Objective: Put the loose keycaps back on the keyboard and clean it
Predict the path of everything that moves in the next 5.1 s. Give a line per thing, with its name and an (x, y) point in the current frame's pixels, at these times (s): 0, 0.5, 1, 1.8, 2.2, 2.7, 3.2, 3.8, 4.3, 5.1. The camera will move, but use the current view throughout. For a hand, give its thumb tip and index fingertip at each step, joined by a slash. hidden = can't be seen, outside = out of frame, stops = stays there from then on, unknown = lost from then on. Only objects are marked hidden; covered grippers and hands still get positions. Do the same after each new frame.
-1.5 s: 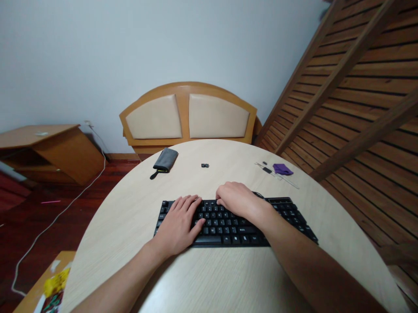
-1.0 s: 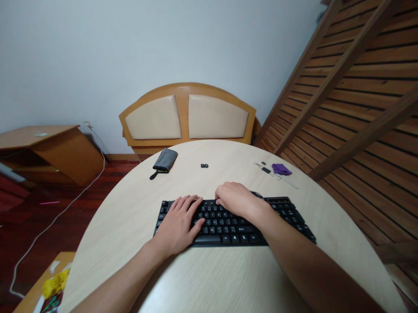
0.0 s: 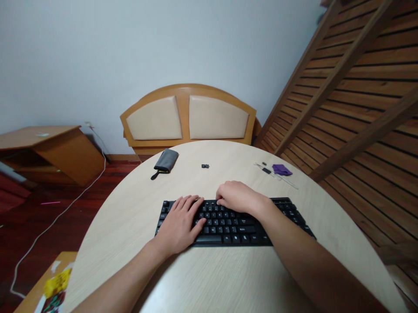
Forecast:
black keycap: (207, 166) (207, 166) (212, 174) (212, 199) (212, 201) hidden hidden hidden hidden hidden
black keycap: (203, 166) (203, 166) (203, 166) (203, 166) (203, 166) (203, 166) (203, 166) (203, 166) (203, 166) (206, 186)
right hand: (219, 200)/(219, 202) (211, 172)/(210, 165) (212, 175)/(213, 172) (214, 201)/(211, 202) (214, 203)/(213, 201) (214, 202)/(213, 200) (213, 202)/(214, 201) (214, 202)/(214, 201) (209, 178)/(207, 170) (206, 188)/(205, 187)

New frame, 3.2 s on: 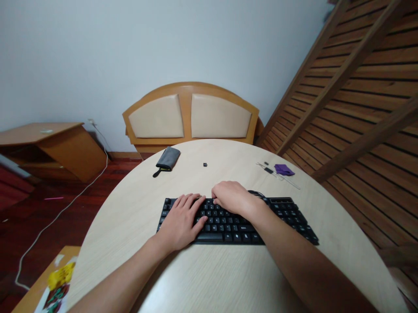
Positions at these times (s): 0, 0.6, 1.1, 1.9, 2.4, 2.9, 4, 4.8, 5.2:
black keyboard: (233, 221) (233, 221) (233, 221) (233, 221) (233, 221) (233, 221) (230, 208) (230, 196) (230, 196)
black keycap: (205, 164) (205, 164) (205, 164) (207, 184) (206, 197) hidden hidden hidden hidden
left hand: (206, 217)/(207, 199) (206, 217)/(207, 199) (206, 216)/(204, 197) (206, 216)/(205, 197) (207, 216)/(204, 197) (206, 216)/(205, 197) (205, 202)/(202, 187) (171, 172)/(171, 167) (173, 171)/(168, 162)
right hand: (215, 200)/(215, 199) (215, 200)/(215, 200) (211, 176)/(209, 168) (208, 186)/(207, 185) (208, 199)/(205, 198) (207, 200)/(208, 200) (221, 200)/(223, 185) (235, 199)/(233, 183) (235, 198)/(233, 183)

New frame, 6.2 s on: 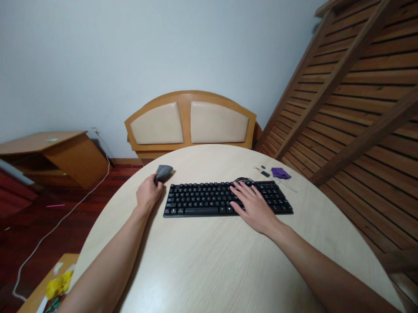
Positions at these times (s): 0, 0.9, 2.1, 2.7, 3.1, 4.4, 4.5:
gray cleaning cloth pad: (162, 175) (185, 183) (187, 185) (183, 183) (176, 183) (166, 184) (168, 185)
left hand: (160, 182)/(158, 175) (187, 186)/(186, 178) (193, 188)/(190, 180) (189, 187)/(189, 184) (183, 185)/(181, 181) (168, 176)/(164, 171) (171, 178)/(166, 173)
right hand: (232, 203)/(229, 188) (231, 204)/(229, 189) (235, 213)/(236, 186) stops

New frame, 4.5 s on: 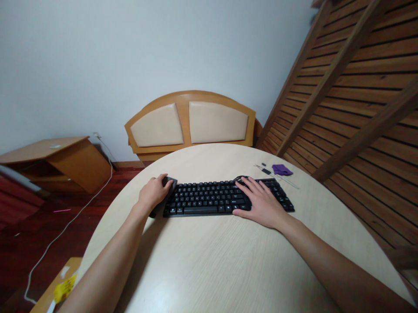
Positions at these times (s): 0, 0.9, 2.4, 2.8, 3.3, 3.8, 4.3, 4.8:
gray cleaning cloth pad: (168, 187) (165, 187) (150, 185) (150, 188) (165, 210) (172, 190) (170, 196) (165, 189)
left hand: (170, 179)/(165, 175) (168, 191)/(172, 178) (167, 190)/(173, 190) (166, 189)/(173, 190) (180, 186)/(171, 179) (181, 193)/(174, 184) (169, 205)/(172, 192) (170, 193)/(169, 182)
right hand: (234, 211)/(236, 184) (240, 218)/(236, 187) (243, 221)/(236, 189) (241, 219)/(235, 189) (238, 215)/(236, 187) unknown

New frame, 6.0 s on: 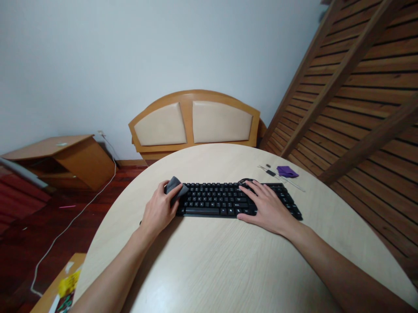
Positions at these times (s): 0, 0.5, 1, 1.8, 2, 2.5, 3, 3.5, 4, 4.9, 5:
gray cleaning cloth pad: (176, 189) (157, 184) (166, 184) (175, 190) (176, 193) (179, 199) (168, 193) (173, 191) (174, 193) (176, 192) (176, 190)
left hand: (176, 199)/(181, 185) (159, 191)/(164, 182) (170, 190)/(173, 183) (180, 196)/(182, 186) (180, 200)/(181, 191) (178, 207)/(180, 195) (168, 198)/(170, 189) (175, 196)/(179, 186) (172, 203)/(179, 191) (174, 203)/(179, 191) (175, 199)/(180, 186)

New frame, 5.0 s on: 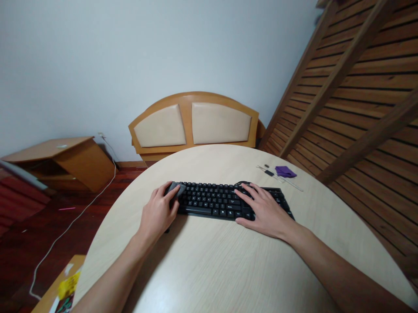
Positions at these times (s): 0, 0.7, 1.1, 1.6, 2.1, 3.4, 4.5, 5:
black keyboard: (225, 202) (218, 207) (218, 205) (219, 201) (220, 202) (214, 209) (220, 202) (221, 201)
gray cleaning cloth pad: (176, 190) (178, 195) (181, 198) (185, 203) (183, 204) (183, 194) (196, 210) (166, 192)
left hand: (175, 199)/(179, 186) (177, 206)/(181, 192) (180, 208)/(183, 195) (182, 214)/(187, 199) (180, 211)/(186, 200) (179, 207)/(190, 194) (192, 226)/(203, 212) (165, 199)/(170, 189)
right hand: (239, 218)/(235, 191) (235, 226)/(229, 198) (236, 221)/(230, 195) (237, 218)/(233, 193) (238, 218)/(233, 193) (235, 229)/(227, 200) (240, 220)/(234, 193) (241, 219)/(235, 193)

